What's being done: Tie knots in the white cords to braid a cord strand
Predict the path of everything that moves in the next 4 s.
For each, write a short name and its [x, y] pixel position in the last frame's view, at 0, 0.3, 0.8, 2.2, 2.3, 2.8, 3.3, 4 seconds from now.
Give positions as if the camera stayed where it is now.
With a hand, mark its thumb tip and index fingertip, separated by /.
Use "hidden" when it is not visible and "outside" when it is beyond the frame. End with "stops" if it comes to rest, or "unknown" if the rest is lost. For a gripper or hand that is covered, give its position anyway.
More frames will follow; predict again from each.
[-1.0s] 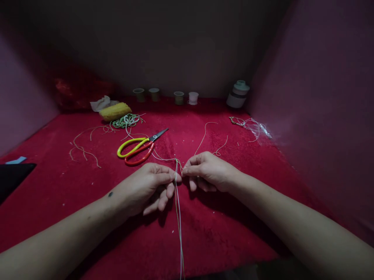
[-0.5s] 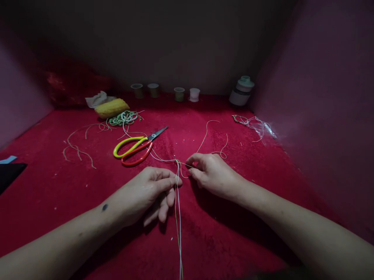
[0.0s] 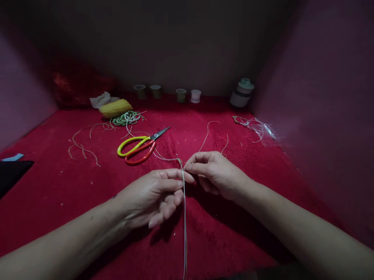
knotted bundle of white cords: [182, 166] [179, 166] [180, 164] [180, 158] stops
left hand: [184, 186]/[191, 180] [186, 181]/[194, 173] [190, 186]/[195, 186] [190, 178]/[200, 174] [190, 178]/[200, 175] [188, 186]/[196, 184] [186, 180]/[192, 179] [190, 177]/[185, 191]
right hand: [186, 167]/[187, 171] [184, 166]/[180, 165] [193, 158]/[186, 160] [199, 111]/[196, 110] [190, 128]/[194, 133] [188, 160]/[192, 166] [188, 164]/[191, 166] [187, 166]/[190, 163]

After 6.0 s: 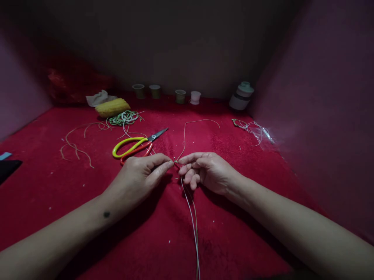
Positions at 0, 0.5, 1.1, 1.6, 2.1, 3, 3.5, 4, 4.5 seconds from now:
left hand: [173, 165]/[173, 170] [176, 170]/[176, 171] [189, 183]/[193, 200] [185, 183]/[188, 195] [186, 186]/[187, 198] [185, 186]/[187, 198] [185, 187]/[186, 200] [187, 185]/[187, 200] [182, 174]/[175, 184]
right hand: [193, 169]/[181, 162] [178, 173]/[179, 171] [188, 160]/[189, 165] [214, 136]/[217, 134] [226, 125]/[228, 122] [184, 163]/[181, 167] [186, 162]/[182, 167] [186, 162]/[182, 165] [185, 167]/[186, 172]

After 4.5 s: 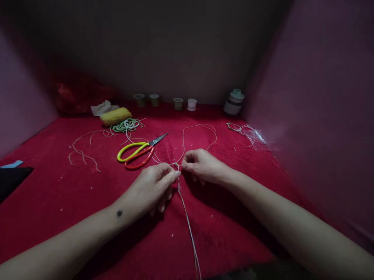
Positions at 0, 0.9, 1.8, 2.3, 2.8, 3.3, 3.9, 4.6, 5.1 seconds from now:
left hand: [182, 173]/[176, 183] [182, 185]/[176, 201] [170, 176]/[164, 181] [157, 177]/[148, 182] [175, 174]/[173, 177] [178, 170]/[173, 170] [178, 171]/[175, 170] [179, 171]/[175, 168] [178, 171]/[175, 165]
right hand: [184, 168]/[186, 172] [191, 163]/[190, 167] [192, 168]/[182, 170] [193, 171]/[181, 171] [187, 170]/[177, 167] [180, 174]/[173, 170] [190, 174]/[176, 174] [182, 172]/[183, 175] [187, 175]/[183, 179]

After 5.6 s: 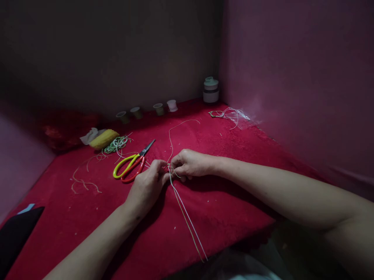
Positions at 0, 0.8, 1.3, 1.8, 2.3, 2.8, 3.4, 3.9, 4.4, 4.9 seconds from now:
left hand: [171, 173]/[167, 168] [169, 174]/[169, 186] [174, 178]/[177, 185] [174, 180]/[176, 188] [176, 182]/[177, 190] [170, 173]/[175, 172] [176, 172]/[172, 183] [176, 173]/[171, 181] [174, 176]/[173, 187] [172, 177]/[173, 179]
right hand: [179, 173]/[177, 178] [175, 164]/[175, 165] [182, 147]/[180, 150] [199, 131]/[198, 129] [201, 126]/[204, 127] [175, 166]/[170, 167] [174, 165]/[172, 168] [174, 165]/[171, 167] [176, 166]/[174, 171] [179, 166]/[176, 171]

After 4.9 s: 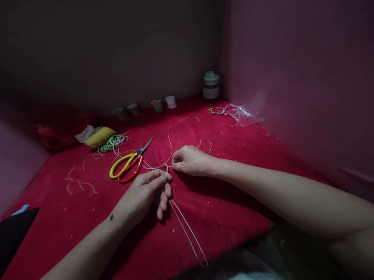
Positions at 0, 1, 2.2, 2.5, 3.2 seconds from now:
left hand: [171, 178]/[172, 180] [178, 181]/[181, 171] [132, 174]/[137, 171] [128, 173]/[132, 167] [151, 172]/[154, 169]
right hand: [178, 165]/[175, 171] [168, 167]/[168, 169] [174, 160]/[173, 161] [173, 162]/[173, 162] [175, 164]/[169, 163]

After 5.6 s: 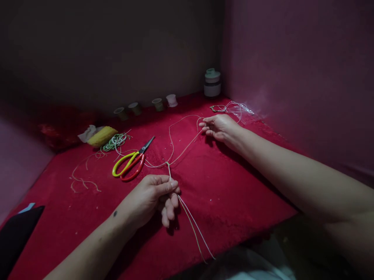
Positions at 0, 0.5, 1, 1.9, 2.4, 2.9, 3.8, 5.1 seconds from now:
left hand: [180, 184]/[179, 193] [172, 172]/[175, 174] [176, 170]/[174, 180] [175, 171]/[172, 182] [174, 171]/[172, 181] [174, 171]/[171, 182] [173, 178]/[175, 178] [177, 178]/[177, 186]
right hand: [207, 121]/[204, 120] [175, 166]/[171, 167] [175, 166]/[171, 170] [173, 163]/[172, 167] [174, 164]/[173, 167] [176, 163]/[175, 167] [176, 167]/[177, 171] [175, 166]/[178, 171]

